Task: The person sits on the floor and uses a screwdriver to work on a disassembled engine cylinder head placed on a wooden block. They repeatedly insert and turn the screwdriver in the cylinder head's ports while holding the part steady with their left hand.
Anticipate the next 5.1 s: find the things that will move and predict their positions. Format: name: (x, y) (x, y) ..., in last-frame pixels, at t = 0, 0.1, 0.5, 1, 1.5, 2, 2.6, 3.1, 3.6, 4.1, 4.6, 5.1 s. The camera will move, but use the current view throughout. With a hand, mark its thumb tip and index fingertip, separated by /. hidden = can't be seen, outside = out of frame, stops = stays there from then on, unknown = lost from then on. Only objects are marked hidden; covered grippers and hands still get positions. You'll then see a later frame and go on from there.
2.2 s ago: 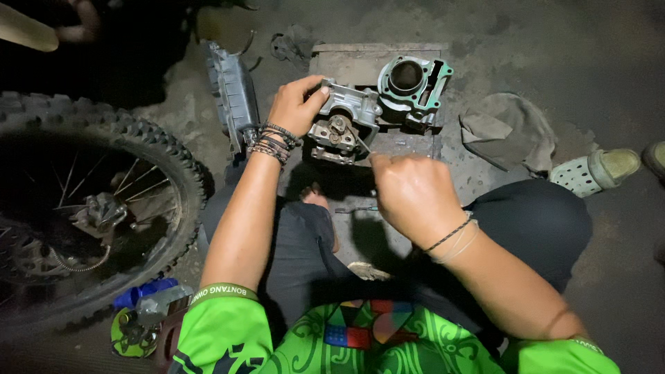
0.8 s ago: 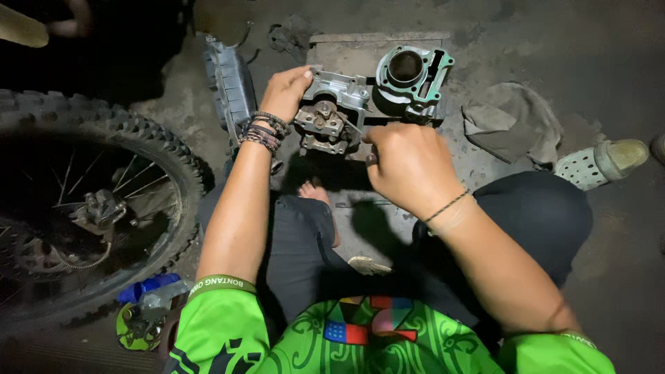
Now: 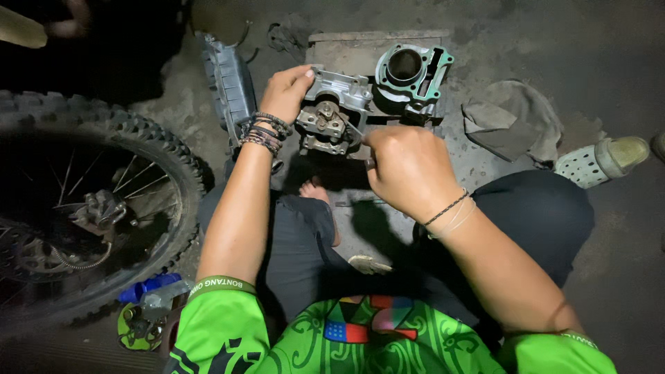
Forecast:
silver engine cylinder head: (331, 110) (335, 110) (335, 110) (339, 111) (338, 110) (345, 115) (347, 116) (342, 113) (343, 107) stops
long thin metal screwdriver: (356, 131) (358, 131) (358, 128) (358, 123) (372, 136) (372, 143) (375, 143) (371, 131) (375, 121) stops
left hand: (311, 73)/(315, 68) (313, 74)/(316, 67) (312, 73)/(316, 67) (316, 76)/(322, 70) (316, 73)/(319, 67) (330, 77)/(333, 70) (333, 80)/(334, 71) (321, 72)/(327, 69) (318, 69)/(321, 71) (321, 66)/(322, 74) (320, 67)/(321, 75) (330, 71)/(322, 78)
right hand: (387, 163)/(378, 156) (387, 162)/(384, 159) (388, 167)/(373, 149) (378, 164)/(368, 142) (406, 169)/(395, 161) (408, 174)/(396, 165) (414, 183)/(399, 167) (400, 170)/(397, 161) (403, 158)/(396, 145) (401, 154)/(390, 135) (402, 166)/(394, 149) (397, 156)/(385, 133)

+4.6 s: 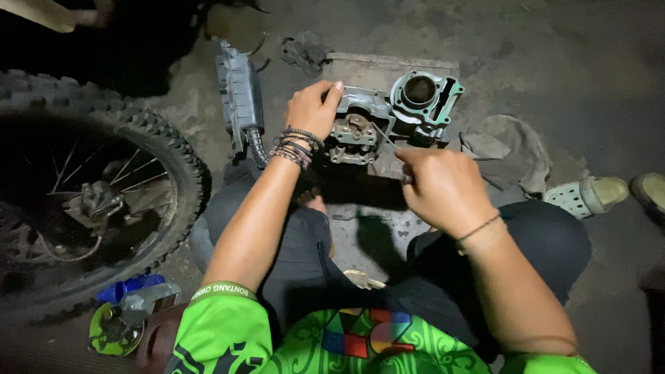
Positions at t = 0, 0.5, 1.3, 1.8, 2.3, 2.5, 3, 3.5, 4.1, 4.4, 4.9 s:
silver engine cylinder head: (357, 123) (360, 126) (362, 129) stops
long thin metal screwdriver: (388, 139) (387, 138) (386, 138) (389, 144) (385, 145) (393, 162) (388, 149) (386, 145) (389, 158) (396, 156) (387, 143)
left hand: (340, 84)/(338, 92) (349, 89)/(339, 94) (348, 89)/(337, 96) (353, 101)/(342, 100) stops
right hand: (412, 183)/(405, 166) (408, 173)/(397, 151) (413, 172)/(398, 152) (415, 182)/(404, 162) (401, 188)/(402, 180) (409, 201)/(413, 195) (409, 195)/(409, 185) (402, 186)/(404, 179) (410, 195)/(412, 191) (421, 196)/(420, 187) (400, 183)/(403, 176)

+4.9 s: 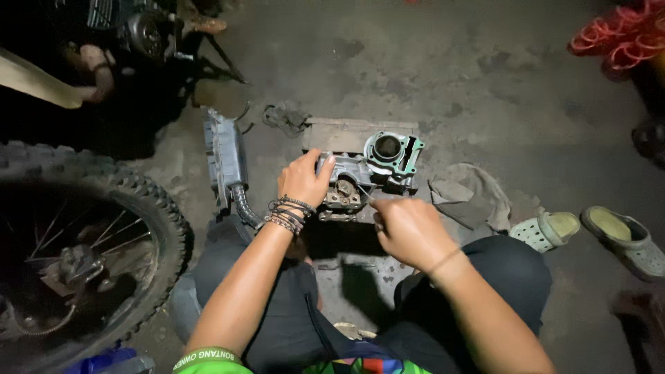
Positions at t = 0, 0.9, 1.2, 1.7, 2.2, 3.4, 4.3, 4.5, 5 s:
silver engine cylinder head: (344, 185) (342, 186) (341, 188) (339, 190) (339, 190) (339, 189) (334, 191) stops
long thin metal screwdriver: (366, 193) (363, 212) (363, 217) (355, 214) (355, 212) (353, 209) (351, 215) stops
left hand: (334, 160)/(322, 159) (328, 166)/(318, 164) (327, 169)/(316, 168) (323, 170)/(313, 170) (322, 172)/(312, 173) (324, 173)/(312, 175) (325, 179)/(328, 164) (324, 180)/(327, 169) (323, 180)/(322, 174)
right hand: (380, 228)/(383, 222) (378, 239)/(375, 225) (375, 243)/(373, 233) (368, 244)/(363, 228) (369, 244)/(364, 228) (371, 248)/(363, 221) (367, 260)/(359, 227) (359, 258)/(352, 226) (366, 263)/(357, 231)

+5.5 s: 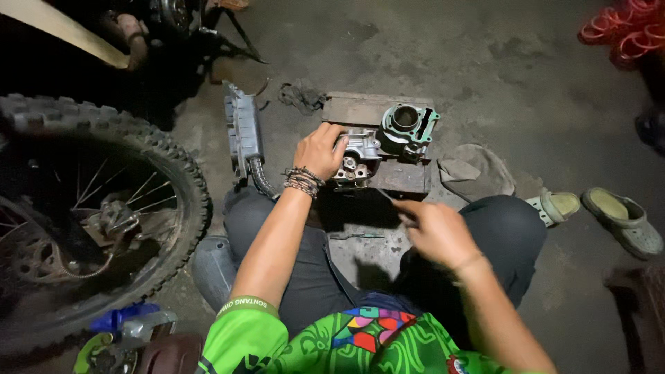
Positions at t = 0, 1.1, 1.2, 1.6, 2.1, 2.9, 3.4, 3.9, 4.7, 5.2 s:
long thin metal screwdriver: (387, 196) (371, 96) (372, 97) (436, 112) (474, 148) (441, 120) (440, 91) (390, 120) stops
green-handled toothbrush: (359, 236) (359, 236) (359, 236) (359, 236) hidden hidden (320, 136) (318, 150) (317, 159) (323, 161)
left hand: (346, 141)/(344, 133) (361, 141)/(353, 121) (365, 147)/(359, 131) (371, 214)/(366, 208) (335, 220)/(334, 223) (416, 238)/(410, 236) (324, 135)/(324, 125) (312, 151)/(311, 143) (297, 161)/(295, 167) (318, 166)/(315, 169)
right hand: (411, 228)/(398, 204) (375, 126)/(370, 116) (377, 125)/(370, 116) (450, 126)/(442, 120) (472, 179)/(468, 185) (453, 153)/(445, 152) (449, 127)/(429, 127) (398, 146)/(390, 145) (390, 147)/(389, 146) (390, 148)/(388, 145)

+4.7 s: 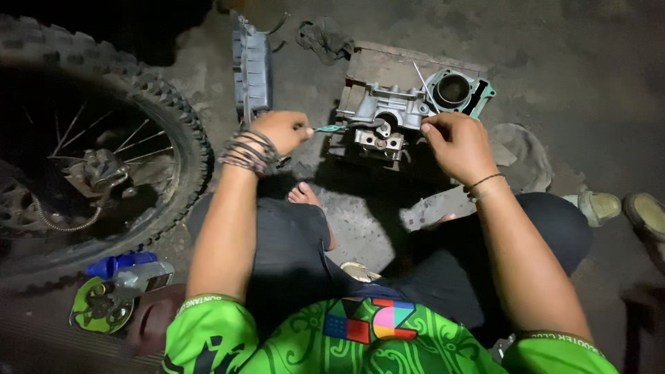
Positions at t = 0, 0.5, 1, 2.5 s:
green-handled toothbrush: (332, 128) (341, 130) (348, 140) (376, 143)
left hand: (308, 129)/(305, 135) (333, 139)/(329, 140) (335, 162)/(323, 168) (367, 164)/(352, 172)

